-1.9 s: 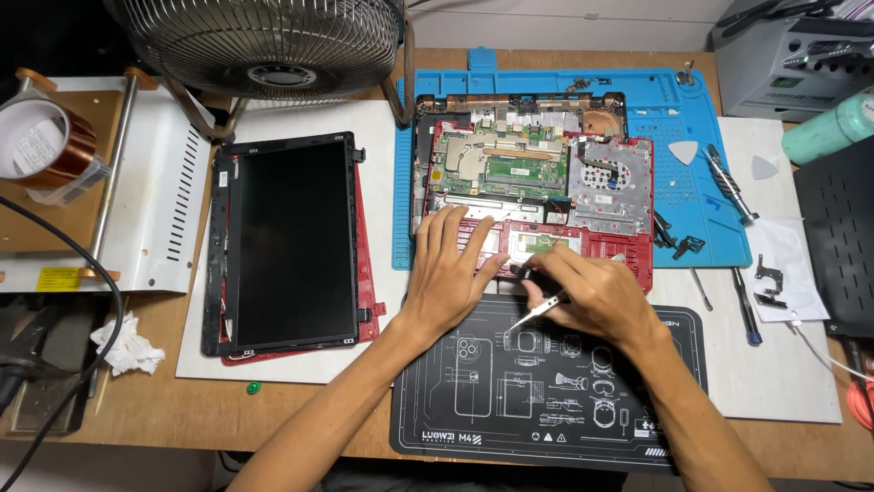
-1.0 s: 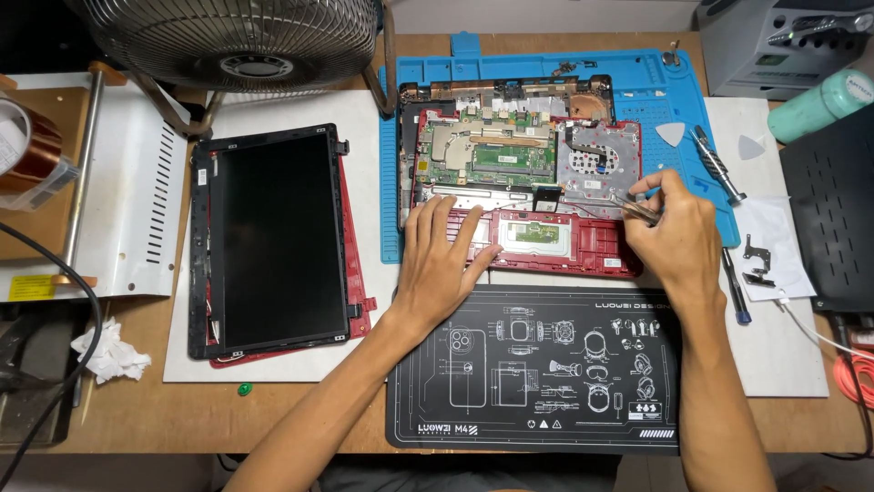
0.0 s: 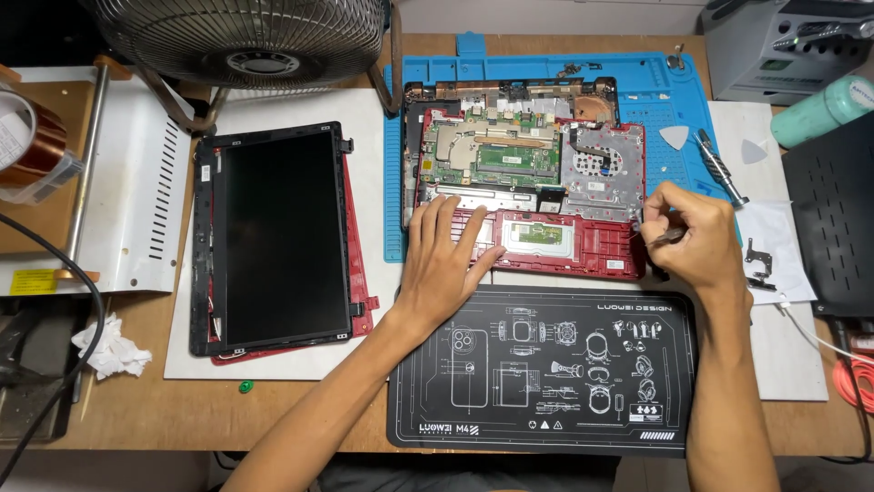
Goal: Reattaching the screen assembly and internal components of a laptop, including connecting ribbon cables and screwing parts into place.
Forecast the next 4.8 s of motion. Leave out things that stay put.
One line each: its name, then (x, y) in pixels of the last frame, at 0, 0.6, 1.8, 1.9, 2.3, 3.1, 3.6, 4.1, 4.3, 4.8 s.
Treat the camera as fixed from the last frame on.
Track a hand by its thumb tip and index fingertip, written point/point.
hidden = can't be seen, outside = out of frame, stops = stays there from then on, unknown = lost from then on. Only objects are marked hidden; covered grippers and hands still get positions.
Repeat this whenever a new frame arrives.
metal tweezers: (665, 236) (623, 189) (635, 224) (631, 226) (625, 244) (664, 199) (645, 195) (635, 207) (604, 214) (587, 221)
black laptop speaker with wire: (655, 260) (619, 293) (619, 293) (619, 293) (612, 300) (632, 244) (630, 247) hidden hidden hidden
right hand: (665, 223)/(657, 228) (624, 197)/(614, 179) (604, 243)/(629, 223) (600, 247)/(628, 230) (605, 264)/(629, 256) (629, 201)/(653, 185) (644, 197)/(643, 185) (588, 202)/(581, 190) (565, 216)/(562, 201) (555, 221)/(560, 211)

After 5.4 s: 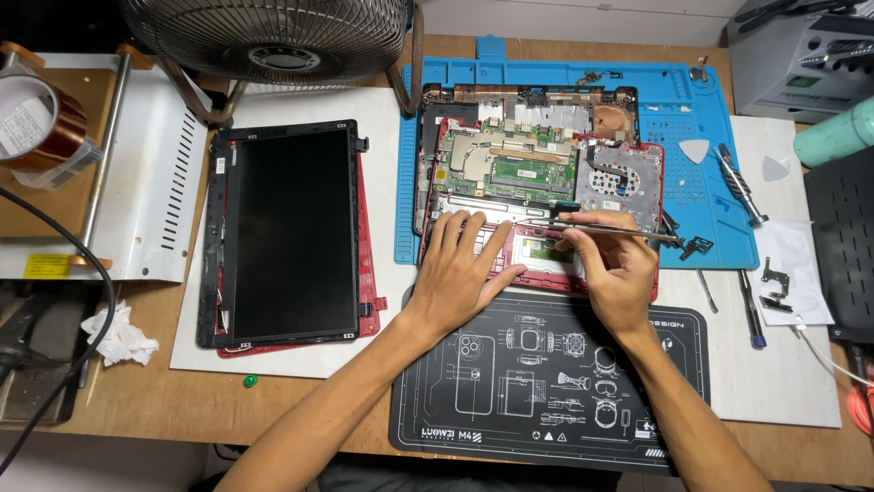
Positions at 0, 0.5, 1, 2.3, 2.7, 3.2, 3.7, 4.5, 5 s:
metal tweezers: (604, 228) (604, 229) (604, 228) (605, 227) (605, 227) (592, 227) (584, 229) stops
left hand: (520, 265)/(507, 226) (520, 264)/(505, 226) (521, 266)/(506, 226) (521, 266)/(506, 226) (520, 264)/(505, 225) (521, 265)/(504, 229) (522, 265)/(506, 228) (534, 289)/(510, 226) (532, 288)/(518, 223)

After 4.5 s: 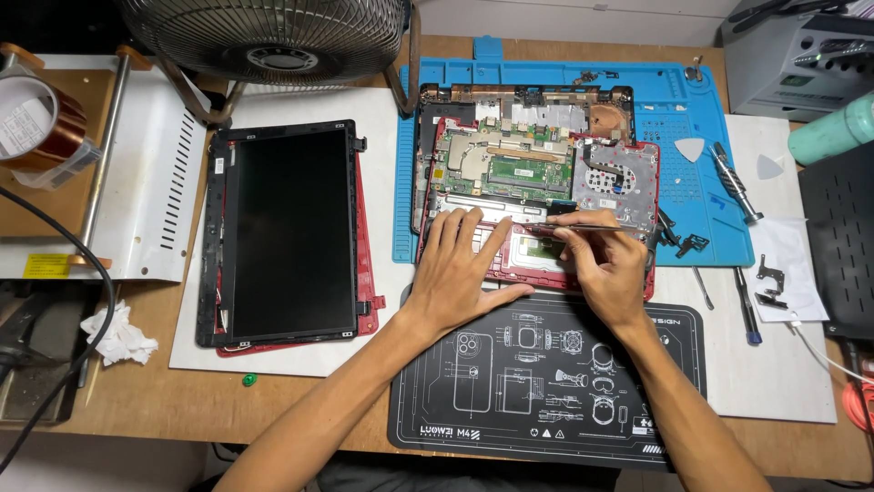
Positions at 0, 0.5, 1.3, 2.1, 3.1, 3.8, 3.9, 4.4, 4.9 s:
metal tweezers: (579, 227) (576, 227) (622, 224) (651, 209) (658, 215) (647, 212) stops
left hand: (531, 287)/(507, 224) (529, 286)/(515, 222) (531, 286)/(516, 225) (532, 285)/(517, 224) (532, 286)/(519, 224) (531, 286)/(521, 224) (532, 287)/(520, 224) (533, 289)/(520, 225) (574, 289)/(560, 230)
right hand: (564, 228)/(561, 223) (563, 227)/(561, 223) (590, 220)/(585, 216) (626, 208)/(620, 206) (620, 215)/(617, 218) (617, 216)/(613, 217) stops

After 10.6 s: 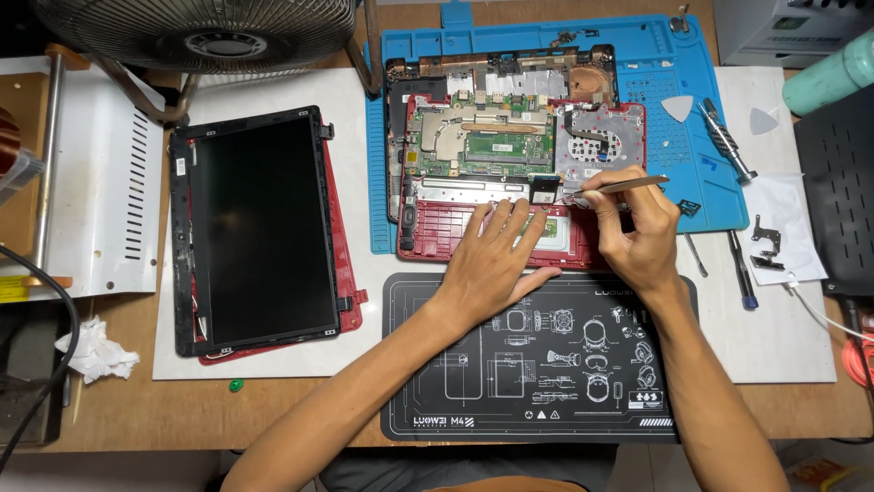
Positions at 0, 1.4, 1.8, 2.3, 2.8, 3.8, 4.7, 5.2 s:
metal tweezers: (617, 187) (620, 187) (620, 187) (623, 186) (652, 181) (697, 159) (664, 206) (661, 207)
left hand: (557, 267)/(542, 217) (555, 264)/(544, 219) (555, 268)/(537, 206) (551, 267)/(539, 198) (550, 265)/(544, 208) (555, 274)/(540, 212) (583, 269)/(557, 208) (583, 269)/(562, 206)
right hand: (587, 185)/(582, 188) (588, 187)/(586, 189) (589, 188)/(588, 189) (590, 190)/(589, 189) (614, 183)/(611, 181) (665, 164)/(661, 155) (633, 206)/(628, 199) (631, 206)/(626, 201)

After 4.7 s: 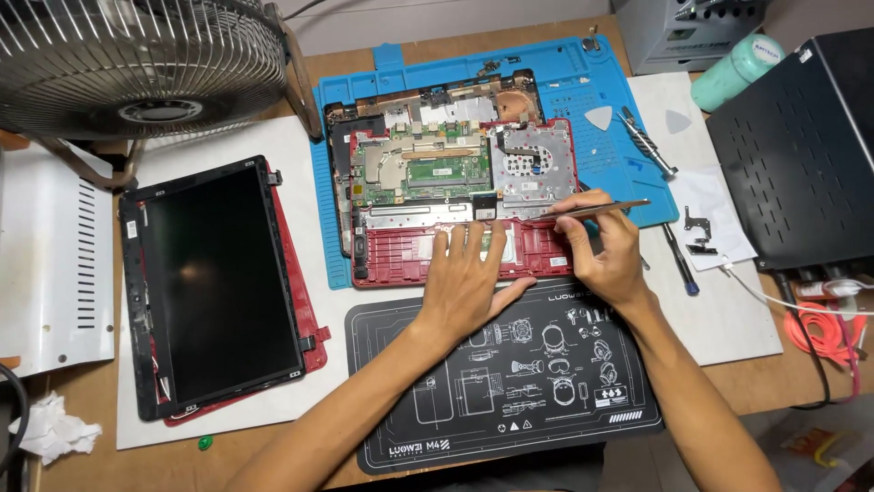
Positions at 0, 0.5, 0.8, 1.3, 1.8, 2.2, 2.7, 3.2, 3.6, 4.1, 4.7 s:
metal tweezers: (591, 210) (589, 212) (586, 214) (583, 215) (586, 213) (606, 210) (605, 210) (607, 209) (602, 210) (631, 204) (594, 194)
left hand: (531, 279)/(498, 224) (531, 278)/(502, 222) (531, 277)/(505, 219) (529, 279)/(507, 225) (530, 279)/(508, 225) (529, 278)/(508, 225) (531, 279)/(512, 224) (531, 278)/(522, 221) (531, 278)/(525, 223) (533, 278)/(524, 224) (541, 281)/(534, 231)
right hand: (564, 214)/(559, 208) (562, 215)/(557, 210) (562, 213)/(556, 212) (560, 213)/(553, 212) (560, 213)/(555, 212) (571, 211)/(567, 208) (568, 214)/(565, 211) (570, 212)/(567, 212) (566, 214)/(564, 214) (597, 205)/(594, 207) (585, 205)/(591, 201)

